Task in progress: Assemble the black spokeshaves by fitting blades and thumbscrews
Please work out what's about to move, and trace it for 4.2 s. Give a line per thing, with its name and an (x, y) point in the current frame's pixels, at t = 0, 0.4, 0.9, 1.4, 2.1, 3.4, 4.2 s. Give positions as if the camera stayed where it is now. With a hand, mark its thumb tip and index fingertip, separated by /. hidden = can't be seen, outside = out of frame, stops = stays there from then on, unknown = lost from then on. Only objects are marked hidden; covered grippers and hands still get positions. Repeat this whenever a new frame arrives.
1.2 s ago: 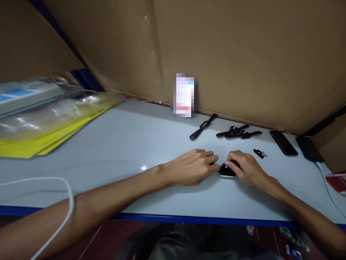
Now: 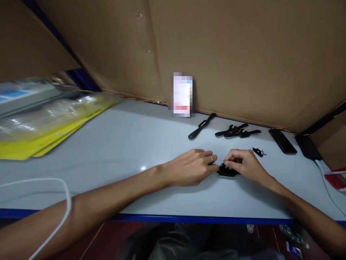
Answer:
right hand: (225, 163)/(226, 167) (227, 161)/(230, 167) (228, 159)/(227, 162) (225, 164)/(226, 166) (229, 160)/(233, 168) (227, 161)/(226, 165) (228, 163)/(234, 172)

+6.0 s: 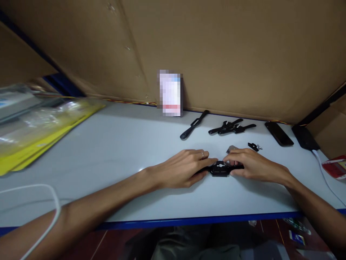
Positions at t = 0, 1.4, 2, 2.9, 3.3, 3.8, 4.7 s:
left hand: (205, 170)/(216, 163) (205, 170)/(216, 163) (205, 171)/(216, 163) (205, 170)/(215, 164) (205, 170)/(216, 164) (205, 170)/(210, 168) (206, 169)/(206, 171)
right hand: (231, 172)/(229, 171) (230, 170)/(225, 178) (231, 168)/(226, 176) (231, 166)/(225, 168) (232, 166)/(223, 163) (224, 170)/(224, 166) (219, 165)/(224, 166)

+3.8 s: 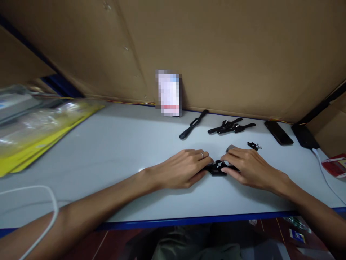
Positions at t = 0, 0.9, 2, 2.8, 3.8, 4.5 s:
right hand: (224, 169)/(223, 165) (218, 165)/(224, 165) (220, 167)/(224, 166) (218, 164)/(222, 164) (233, 167)/(226, 168) (232, 166)/(225, 167)

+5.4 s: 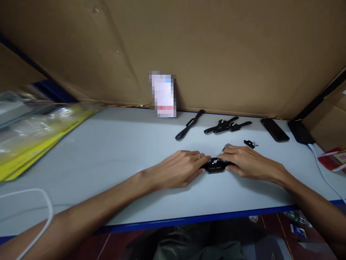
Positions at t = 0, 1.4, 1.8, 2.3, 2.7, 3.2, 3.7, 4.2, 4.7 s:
black spokeshave: (215, 167) (211, 166) (210, 166) (205, 161) (199, 146) (213, 143) (213, 144) (228, 136) (228, 131)
black spokeshave: (191, 123) (191, 123) (191, 123) (191, 123) (191, 123) (191, 123) (190, 125) (185, 138) (191, 149)
gray slotted metal blade: (227, 147) (227, 147) (227, 147) (227, 147) (230, 148) (221, 157) stops
left hand: (203, 168)/(207, 164) (202, 166)/(199, 167) (201, 166)/(199, 169) (192, 161)/(189, 164) (187, 151)/(185, 153) (196, 148)/(204, 140) (191, 143)/(190, 144) (199, 153)/(203, 153) (205, 172)/(218, 166)
right hand: (229, 165)/(220, 165) (212, 160)/(219, 161) (212, 160)/(218, 161) (235, 132)/(240, 141) (230, 149)/(229, 147) (223, 160)/(218, 155) (215, 164)/(209, 151) (228, 151)/(227, 148) (228, 145)/(224, 139)

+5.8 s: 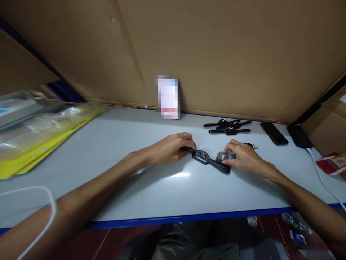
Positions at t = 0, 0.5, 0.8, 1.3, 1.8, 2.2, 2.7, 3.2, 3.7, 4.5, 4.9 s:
black spokeshave: (202, 157) (217, 166) (218, 168) stops
gray slotted metal blade: (223, 157) (225, 149) (219, 162) stops
small black cap plate: (250, 145) (250, 145) (250, 145) (250, 145) (250, 145) (250, 145) (250, 145) (250, 145) (239, 147) (227, 151) (226, 152)
left hand: (189, 150)/(195, 154) (199, 161)/(207, 164) (198, 163)/(206, 166) (198, 162)/(207, 166) (204, 165)/(205, 167) (203, 166)/(202, 169) stops
right hand: (223, 161)/(226, 155) (227, 146)/(228, 149) (220, 157)/(223, 160) (218, 160)/(221, 164) (220, 159)/(223, 165) (221, 160)/(225, 165) (221, 160)/(223, 165) (255, 138)/(257, 141) (242, 150)/(242, 148) (230, 150)/(227, 147) (227, 151)/(231, 154)

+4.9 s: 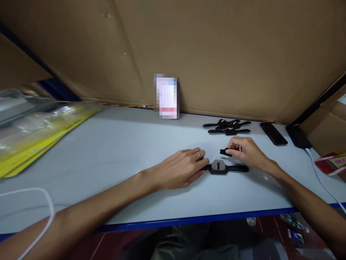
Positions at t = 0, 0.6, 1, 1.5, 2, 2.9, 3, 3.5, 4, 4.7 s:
small black cap plate: (225, 152) (218, 166) stops
silver thumbscrew: (240, 147) (240, 147) (240, 147) (237, 146) (231, 151) (216, 161) stops
left hand: (203, 169)/(202, 170) (203, 169)/(203, 169) (203, 169)/(201, 169) (204, 169)/(202, 169) (201, 167)/(200, 170) (196, 164)/(200, 169) stops
right hand: (227, 152)/(230, 154) (218, 162)/(219, 167) (235, 139)/(233, 143) (240, 147)/(237, 148) unknown

